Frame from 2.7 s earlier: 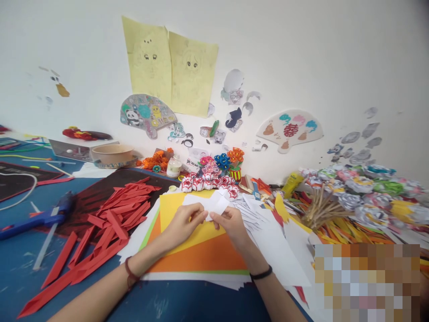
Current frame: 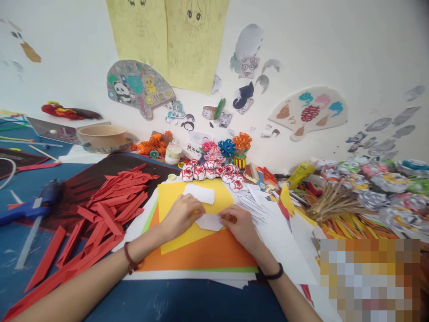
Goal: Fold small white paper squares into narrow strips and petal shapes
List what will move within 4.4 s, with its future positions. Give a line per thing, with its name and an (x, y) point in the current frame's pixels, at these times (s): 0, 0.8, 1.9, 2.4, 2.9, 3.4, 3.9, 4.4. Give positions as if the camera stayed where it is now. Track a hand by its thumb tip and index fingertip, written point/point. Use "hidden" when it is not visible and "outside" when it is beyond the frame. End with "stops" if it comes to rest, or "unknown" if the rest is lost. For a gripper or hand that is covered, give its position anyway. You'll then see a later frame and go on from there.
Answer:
small white paper piece: (210, 222) (211, 224) (210, 224) (210, 224) (210, 223) (209, 224) (213, 229) (215, 211)
left hand: (203, 212)/(203, 215) (204, 222)/(201, 223) (202, 225)/(200, 226) (203, 226)/(200, 226) (202, 217)/(200, 218) (205, 215)/(206, 216) (214, 219)/(211, 223) (206, 202)/(206, 197)
right hand: (222, 218)/(219, 218) (221, 219)/(214, 221) (219, 223)/(219, 230) (220, 222)/(219, 229) (227, 222)/(217, 211) (212, 219)/(214, 220) (218, 220)/(218, 227) (223, 212)/(221, 213)

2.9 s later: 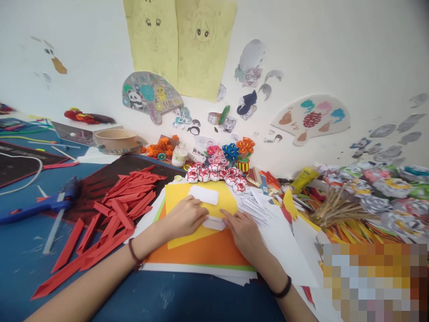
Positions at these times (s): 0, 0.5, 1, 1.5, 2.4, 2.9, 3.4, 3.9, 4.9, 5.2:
small white paper piece: (214, 223) (212, 224) (216, 228) (218, 211) (213, 223) (214, 225) stops
left hand: (206, 216)/(204, 218) (209, 215)/(209, 215) (218, 218)/(214, 222) (210, 202)/(210, 197) (207, 215)/(205, 219) (208, 219)/(206, 220) (209, 219)/(209, 225) (208, 221)/(209, 226) (209, 225)/(208, 230) (209, 225)/(207, 231)
right hand: (230, 222)/(221, 211) (215, 219)/(217, 220) (221, 220)/(221, 226) (226, 212)/(224, 213) (223, 221)/(225, 225) (226, 224)/(226, 225) (226, 223)/(224, 227) (227, 224)/(223, 228) (223, 226)/(221, 230) (224, 226)/(222, 232)

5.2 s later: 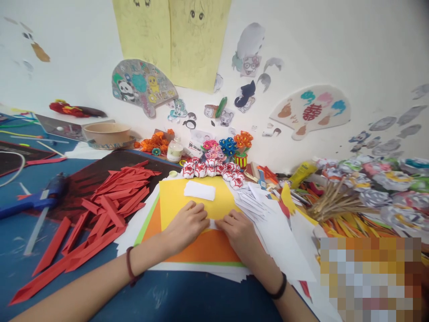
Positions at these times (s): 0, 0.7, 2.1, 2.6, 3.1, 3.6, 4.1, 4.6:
small white paper piece: (212, 224) (212, 224) (213, 229) (213, 226) (215, 220) (215, 223) (216, 227) (219, 210)
left hand: (205, 221)/(203, 227) (207, 222)/(201, 228) (206, 222)/(201, 226) (204, 226)/(199, 228) (201, 213)/(203, 219) (209, 218)/(204, 226) (210, 222)/(207, 229) (205, 208)/(208, 205)
right hand: (220, 222)/(218, 228) (222, 222)/(219, 227) (222, 224)/(220, 229) (222, 227)/(222, 230) (226, 219)/(225, 226) (220, 224)/(218, 229) (222, 225)/(220, 229) (238, 210)/(234, 210)

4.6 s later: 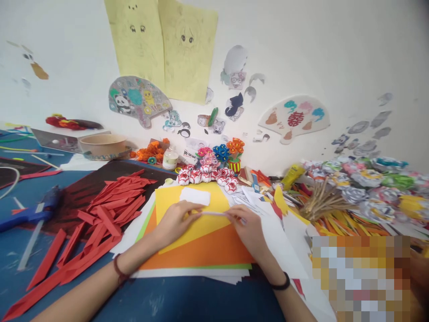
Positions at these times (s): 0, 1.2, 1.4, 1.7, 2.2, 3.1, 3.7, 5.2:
small white paper piece: (195, 197) (199, 209) (202, 217) (203, 216) (209, 208) (206, 218) (203, 225) (203, 230)
left hand: (200, 212)/(203, 209) (195, 203)/(204, 204) (196, 204)/(204, 203) (201, 207)/(199, 211) (198, 213)/(208, 202) (206, 211)/(205, 211) (206, 211)/(205, 218) (202, 208)/(203, 213)
right hand: (231, 213)/(227, 214) (220, 201)/(216, 203) (206, 204)/(202, 210) (209, 209)/(208, 212) (209, 209)/(205, 217) (209, 212)/(209, 221) (210, 212)/(210, 215) (209, 215)/(207, 222)

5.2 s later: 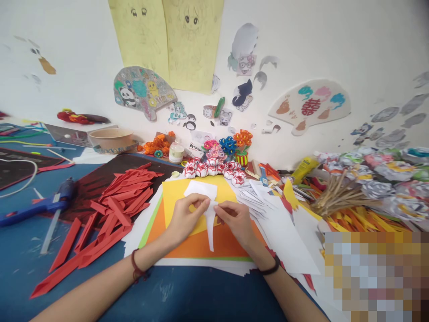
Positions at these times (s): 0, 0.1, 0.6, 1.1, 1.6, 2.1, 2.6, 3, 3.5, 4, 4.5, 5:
small white paper piece: (210, 223) (211, 223) (210, 223) (213, 225) (214, 218) (215, 215) (223, 208) (214, 218) (217, 219) (224, 210) (224, 208) (216, 213)
left hand: (209, 201)/(210, 205) (209, 202)/(210, 206) (210, 203)/(210, 210) (214, 205)/(212, 214) (219, 211)/(207, 225) (221, 215)/(209, 225) (221, 220)/(215, 228) (218, 211)/(209, 224) (221, 213)/(209, 227) (221, 214)/(214, 230) (220, 212)/(215, 230) (215, 212)/(215, 202)
right hand: (216, 208)/(214, 214) (216, 208)/(214, 214) (215, 208)/(214, 214) (218, 207)/(216, 212) (223, 203)/(221, 211) (225, 200)/(223, 206) (233, 194)/(229, 202) (225, 200)/(223, 207) (221, 202)/(224, 213) (224, 201)/(226, 207) (228, 203)/(216, 203) (217, 207)/(209, 208)

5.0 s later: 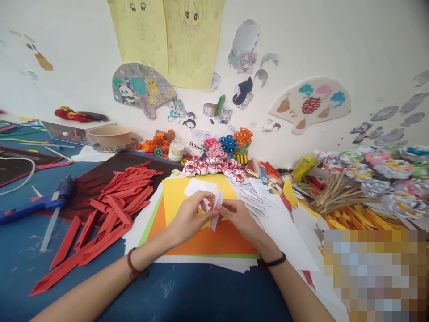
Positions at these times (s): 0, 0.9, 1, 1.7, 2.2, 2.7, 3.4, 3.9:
left hand: (216, 209)/(215, 200) (209, 202)/(207, 205) (209, 201)/(208, 203) (211, 204)/(213, 204) (212, 202)/(214, 204) (211, 203)/(213, 205) (207, 205)/(206, 208) (207, 208)/(211, 203)
right hand: (218, 205)/(210, 206) (222, 210)/(225, 213) (222, 209)/(224, 207) (220, 210)/(216, 204) (219, 209)/(214, 201) (219, 209)/(214, 202) (220, 210)/(214, 201) (221, 201)/(223, 205)

